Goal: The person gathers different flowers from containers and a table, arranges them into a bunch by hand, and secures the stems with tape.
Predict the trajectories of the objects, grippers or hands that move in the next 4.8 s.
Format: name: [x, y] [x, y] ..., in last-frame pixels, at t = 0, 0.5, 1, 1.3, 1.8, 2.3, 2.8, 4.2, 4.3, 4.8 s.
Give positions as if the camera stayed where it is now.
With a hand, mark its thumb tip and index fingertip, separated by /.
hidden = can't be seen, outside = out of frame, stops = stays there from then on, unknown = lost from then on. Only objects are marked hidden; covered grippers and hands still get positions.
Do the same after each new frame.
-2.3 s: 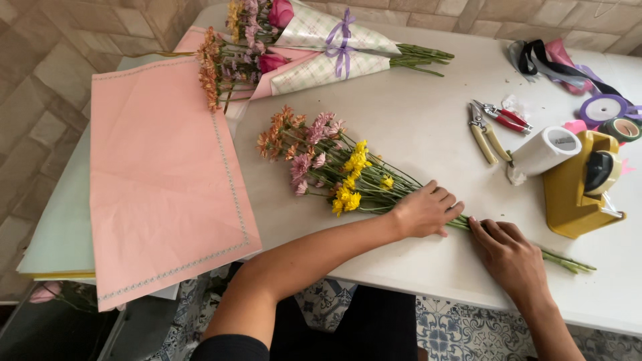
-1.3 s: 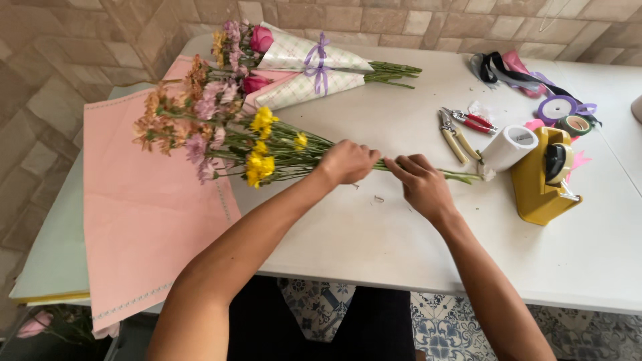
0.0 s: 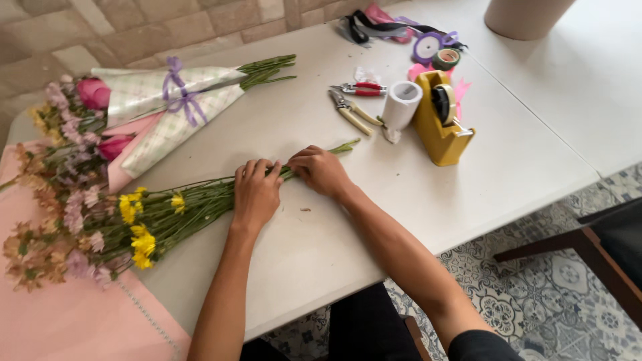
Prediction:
bunch of yellow, pink and orange flowers: [171, 216] [198, 205] [198, 205] [198, 205] [198, 205] [198, 205] [191, 210] [178, 214] [182, 214] [243, 216]
yellow tape dispenser: [441, 120] [441, 120] [445, 105] [445, 105] [443, 107] [443, 108] [442, 116] stops
left hand: [282, 179]/[280, 165] [388, 170]/[386, 143] [456, 144]/[457, 116] [456, 143]/[457, 114] [454, 145]/[459, 117] [449, 148]/[458, 120] [311, 193]/[293, 154] [280, 183]/[274, 175] [284, 184]/[276, 180] [355, 191]/[356, 186]
right hand: [294, 169]/[290, 169] [470, 113]/[473, 119] [463, 120]/[462, 127] [470, 109]/[467, 122] [480, 144]/[471, 156] [467, 158]/[462, 170] [468, 165]/[477, 160] [289, 176]/[288, 170] [300, 178]/[300, 173] [372, 192]/[370, 185]

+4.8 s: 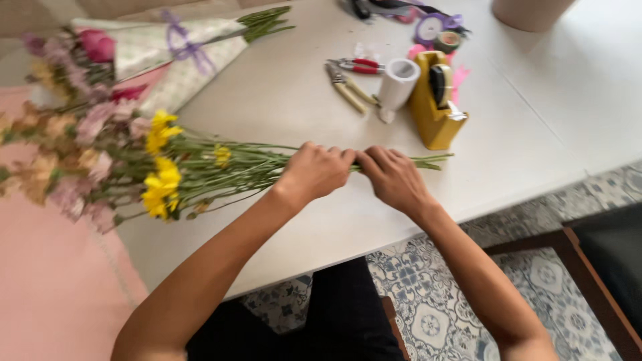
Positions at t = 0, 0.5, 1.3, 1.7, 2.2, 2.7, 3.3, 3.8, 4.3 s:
bunch of yellow, pink and orange flowers: [216, 168] [270, 123] [318, 135] [323, 139] [328, 141] [325, 144] [328, 145] [325, 152] [328, 145]
left hand: [341, 165]/[343, 159] [414, 132]/[414, 140] [426, 153]/[419, 143] [427, 143]/[421, 140] [429, 143]/[426, 143] [420, 143]/[416, 145] [425, 145]/[421, 149] [423, 149]/[417, 156] [431, 143]/[426, 143]
right hand: [357, 165]/[356, 158] [436, 147]/[434, 138] [470, 153]/[482, 115] [452, 111]/[458, 110] [465, 122]/[463, 134] [459, 117]/[470, 113] [467, 112]/[474, 109] [466, 121]/[498, 115] [462, 149]/[452, 149]

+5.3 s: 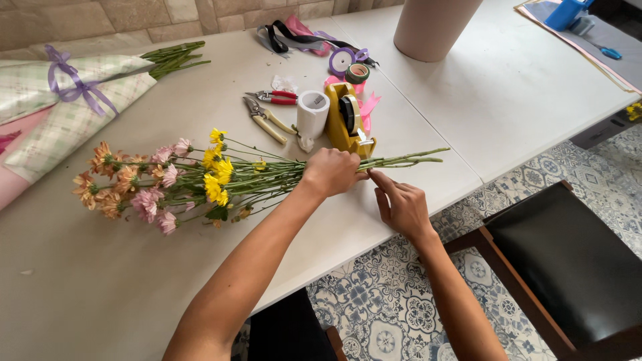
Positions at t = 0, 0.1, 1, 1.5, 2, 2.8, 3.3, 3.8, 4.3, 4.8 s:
bunch of yellow, pink and orange flowers: [241, 178] [242, 179] [238, 183] [229, 177] [232, 175] [240, 190] [245, 187] [220, 192] [183, 191] [152, 201]
left hand: [364, 173]/[346, 167] [365, 170]/[348, 166] [345, 162]/[340, 169] [346, 168]/[339, 171] [358, 171]/[350, 175] [353, 176]/[349, 182] [348, 188]/[349, 192] [339, 188]/[353, 184] [312, 174]/[330, 171] [289, 165]/[305, 162]
right hand: [382, 186]/[373, 171] [383, 188]/[379, 164] [374, 139]/[370, 152] [378, 149]/[370, 157] [378, 148]/[371, 153] [370, 161]/[370, 164] [369, 178]/[368, 179] [366, 184]/[360, 186] [401, 159]/[402, 184] [323, 174]/[320, 177]

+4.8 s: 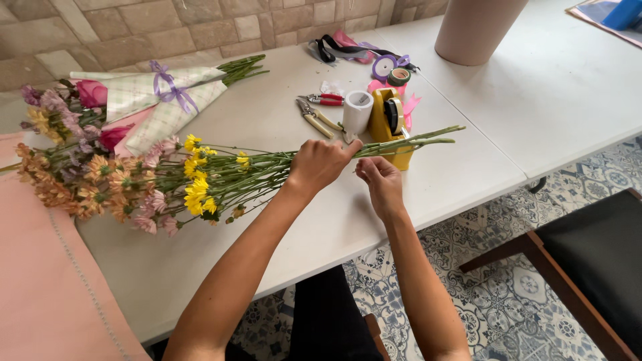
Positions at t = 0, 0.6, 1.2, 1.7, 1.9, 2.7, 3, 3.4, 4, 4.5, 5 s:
bunch of yellow, pink and orange flowers: [226, 175] [219, 187] [192, 167] [222, 139] [227, 137] [269, 153] [271, 158] [272, 155] [266, 149] stops
yellow tape dispenser: [391, 125] [391, 125] [391, 125] [391, 125] [391, 125] [391, 125] [391, 125] [391, 125] [396, 120] [389, 111] [389, 111]
small pale flower with short stem: [348, 136] [348, 136] [348, 136] [348, 136] [348, 136] [348, 136] [348, 136] [348, 136] [348, 136] [346, 128] [363, 144]
left hand: [335, 151]/[349, 148] [322, 153]/[330, 153] [309, 181]/[313, 183] [236, 217]/[222, 187] [230, 189]/[244, 193] [261, 177]/[254, 187] [262, 175]/[257, 160] [265, 182]/[258, 161] [368, 179]/[362, 167] [323, 181]/[324, 173] [290, 181]/[295, 181]
right hand: [364, 159]/[362, 162] [354, 169]/[349, 163] [321, 203]/[318, 192] [280, 238]/[275, 244] [270, 245]/[264, 249] [272, 216]/[284, 199] [267, 197]/[281, 181] [271, 204]/[286, 179] [401, 144]/[421, 134] [353, 149]/[348, 126] [368, 146]/[372, 145]

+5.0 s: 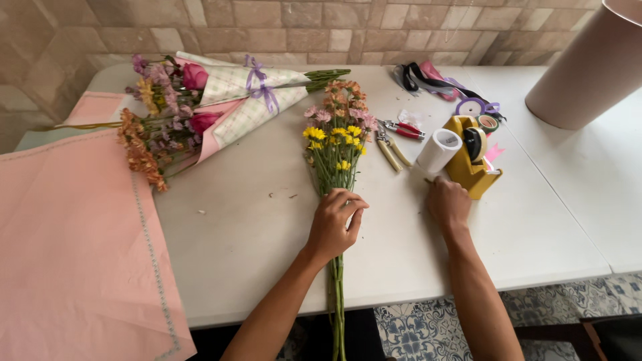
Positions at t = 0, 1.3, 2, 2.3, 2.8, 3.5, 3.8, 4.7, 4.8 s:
bunch of yellow, pink and orange flowers: [337, 168] [337, 168] [337, 168] [337, 168] [329, 165] [283, 170] [283, 172] [279, 161] [265, 173]
wrapped bouquet with purple ribbon: [233, 98] [228, 87] [223, 79] stops
left hand: [361, 209]/[366, 210] [222, 154]/[212, 133] [211, 158]/[209, 140] [237, 187]/[232, 166] [324, 214]/[315, 196] [301, 227]/[293, 211] [283, 212]/[283, 193] [283, 218]/[278, 217] [313, 233]/[315, 231]
right hand: [435, 185]/[438, 185] [223, 144]/[215, 129] [218, 145]/[209, 133] [241, 173]/[236, 161] [311, 196]/[339, 196] [295, 201]/[317, 185] [296, 245]/[319, 223] [361, 205]/[356, 191] [346, 205]/[339, 191]

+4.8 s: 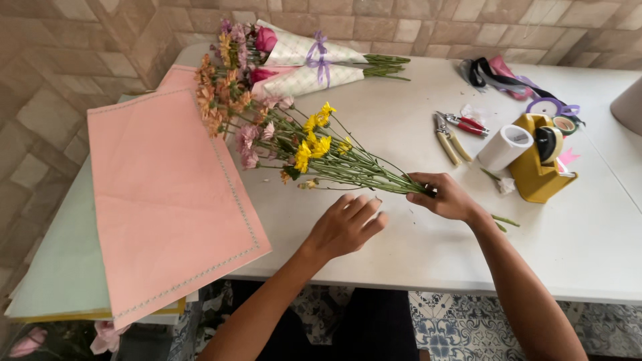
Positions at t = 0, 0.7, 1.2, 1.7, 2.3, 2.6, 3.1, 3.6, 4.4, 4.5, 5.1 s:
bunch of yellow, pink and orange flowers: [331, 155] [321, 176] [324, 178] [324, 178] [324, 178] [324, 178] [317, 184] [320, 185] stops
cream-handled pruning shears: [449, 139] [445, 135] [408, 124] [441, 142] [413, 151] [427, 139] [417, 161] stops
small pale flower with short stem: [503, 183] [503, 183] [503, 183] [503, 183] [503, 183] [503, 183] [503, 183] [503, 183] [451, 161] [441, 157] outside
left hand: [377, 217]/[379, 216] [385, 199]/[381, 177] [416, 170]/[408, 143] [420, 195]/[408, 178] [398, 168]/[400, 171] [416, 186]/[411, 170] [413, 211]/[417, 197] [411, 215]/[420, 205] [475, 163]/[486, 155] [436, 157]/[456, 144] outside/[54, 330]
right hand: [407, 196]/[400, 182] [435, 146]/[457, 141] [409, 145]/[401, 137] [443, 140]/[420, 164] [397, 151]/[390, 166] [419, 140]/[410, 152] [415, 167]/[432, 160] [467, 174]/[472, 172] [462, 174]/[460, 171] [429, 165]/[422, 165] [84, 339]/[67, 335]

